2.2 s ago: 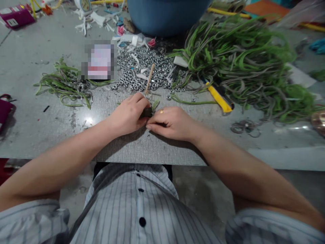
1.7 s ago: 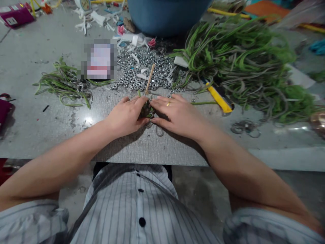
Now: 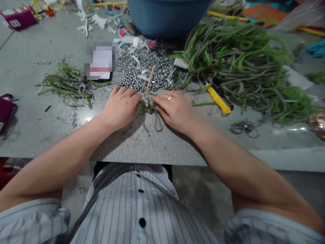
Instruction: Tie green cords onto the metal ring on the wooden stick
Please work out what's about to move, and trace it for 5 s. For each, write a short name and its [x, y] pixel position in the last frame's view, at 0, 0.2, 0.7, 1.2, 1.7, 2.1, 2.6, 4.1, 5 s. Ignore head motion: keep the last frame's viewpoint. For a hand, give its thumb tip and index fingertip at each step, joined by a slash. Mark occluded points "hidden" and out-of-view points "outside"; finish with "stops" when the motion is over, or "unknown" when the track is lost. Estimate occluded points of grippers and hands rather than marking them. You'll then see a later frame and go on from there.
left hand: [134, 104]/[139, 101] [137, 104]/[138, 109] [127, 107]/[134, 108] [124, 107]/[131, 107] [147, 110]/[140, 105] [143, 112]/[140, 108] [139, 114]/[139, 116] [137, 113]/[138, 113] [142, 111]/[137, 116]
right hand: [155, 105]/[145, 101] [156, 106]/[150, 109] [164, 111]/[154, 109] [171, 108]/[169, 115] [153, 110]/[150, 105] [154, 111]/[153, 112] [155, 119]/[154, 120] [154, 114]/[152, 114] [151, 115]/[153, 119]

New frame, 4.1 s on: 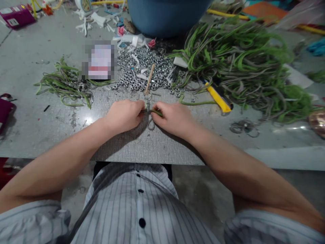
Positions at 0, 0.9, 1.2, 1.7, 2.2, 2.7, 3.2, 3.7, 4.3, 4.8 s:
left hand: [137, 113]/[137, 113] [142, 110]/[136, 115] [135, 110]/[140, 110] [141, 114]/[136, 111] [137, 117]/[136, 120] [140, 119]/[136, 121] [133, 111]/[141, 110] [134, 110]/[142, 109] [129, 102]/[138, 103] [131, 102]/[139, 104]
right hand: [153, 114]/[152, 113] [150, 115]/[153, 119] [155, 112]/[147, 111] [151, 116]/[151, 112] [154, 119]/[155, 122] [154, 121]/[156, 124] [155, 112]/[147, 111] [157, 110]/[148, 110] [178, 88]/[165, 89] [167, 94]/[158, 92]

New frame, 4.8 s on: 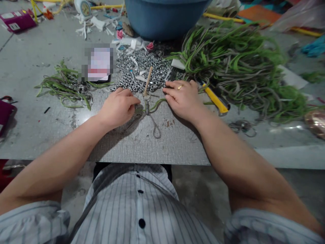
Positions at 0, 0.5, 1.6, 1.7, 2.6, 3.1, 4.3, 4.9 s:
left hand: [130, 104]/[138, 106] [131, 104]/[139, 106] [138, 115]/[144, 119] [138, 115]/[143, 119] [127, 99]/[133, 102] [137, 108]/[142, 111] [147, 115]/[145, 115] [145, 114]/[144, 116]
right hand: [166, 95]/[157, 93] [167, 95]/[156, 93] [147, 120]/[138, 106] [146, 119]/[138, 105] [171, 100]/[166, 94] [158, 105]/[159, 94] [151, 113]/[145, 108] [153, 109]/[152, 112]

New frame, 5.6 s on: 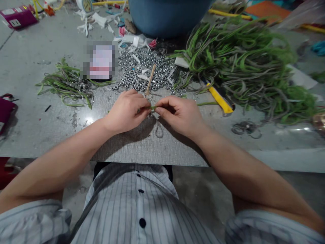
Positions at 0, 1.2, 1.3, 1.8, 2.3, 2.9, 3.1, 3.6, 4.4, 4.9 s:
green and grey knotted cord: [153, 108] [152, 114] [152, 114] [153, 113] [150, 112] [150, 113] [150, 112] [149, 112] [147, 113] [143, 113]
left hand: [147, 109]/[146, 113] [157, 107]/[142, 117] [155, 106]/[141, 117] [148, 107]/[146, 113] [142, 117]/[142, 120] [141, 116]/[144, 118] [142, 116]/[144, 117] [142, 115]/[143, 118] [133, 114]/[134, 118] unknown
right hand: [155, 110]/[154, 113] [153, 113]/[142, 109] [154, 111]/[145, 112] [154, 112]/[150, 113] [153, 118]/[151, 122] [154, 116]/[153, 120] [152, 115]/[151, 120] [150, 116]/[149, 118] [148, 119]/[150, 118] [148, 119]/[150, 118]

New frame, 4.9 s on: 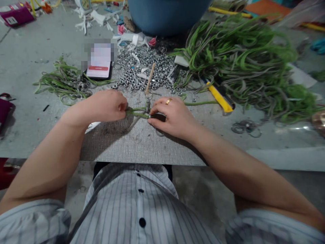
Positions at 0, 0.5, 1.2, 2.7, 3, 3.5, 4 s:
green and grey knotted cord: [142, 113] [130, 113] [139, 110] [153, 115] [154, 115] [151, 112] [148, 113]
right hand: [147, 118]/[149, 117] [138, 135]/[132, 119] [140, 125]/[139, 119] [154, 106]/[159, 117] [152, 107]/[156, 117] [149, 113]/[152, 115] [148, 119]/[149, 117]

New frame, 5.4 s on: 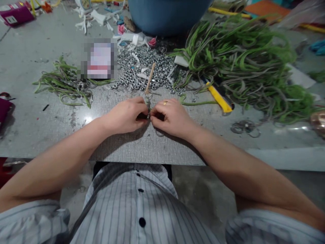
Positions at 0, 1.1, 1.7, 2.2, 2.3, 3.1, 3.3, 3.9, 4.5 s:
left hand: [142, 118]/[145, 118] [142, 117]/[145, 117] [142, 117]/[145, 118] [133, 114]/[139, 112] [131, 115]/[136, 113] [126, 112]/[130, 116] [126, 111]/[129, 115] [143, 116]/[147, 114] [141, 116]/[144, 114]
right hand: [151, 118]/[153, 121] [167, 109]/[168, 111] [174, 105]/[173, 109] [158, 113]/[154, 113] [158, 113]/[154, 115] [164, 112]/[161, 117] [165, 112]/[161, 117] [155, 114]/[153, 116] [156, 115]/[150, 115]

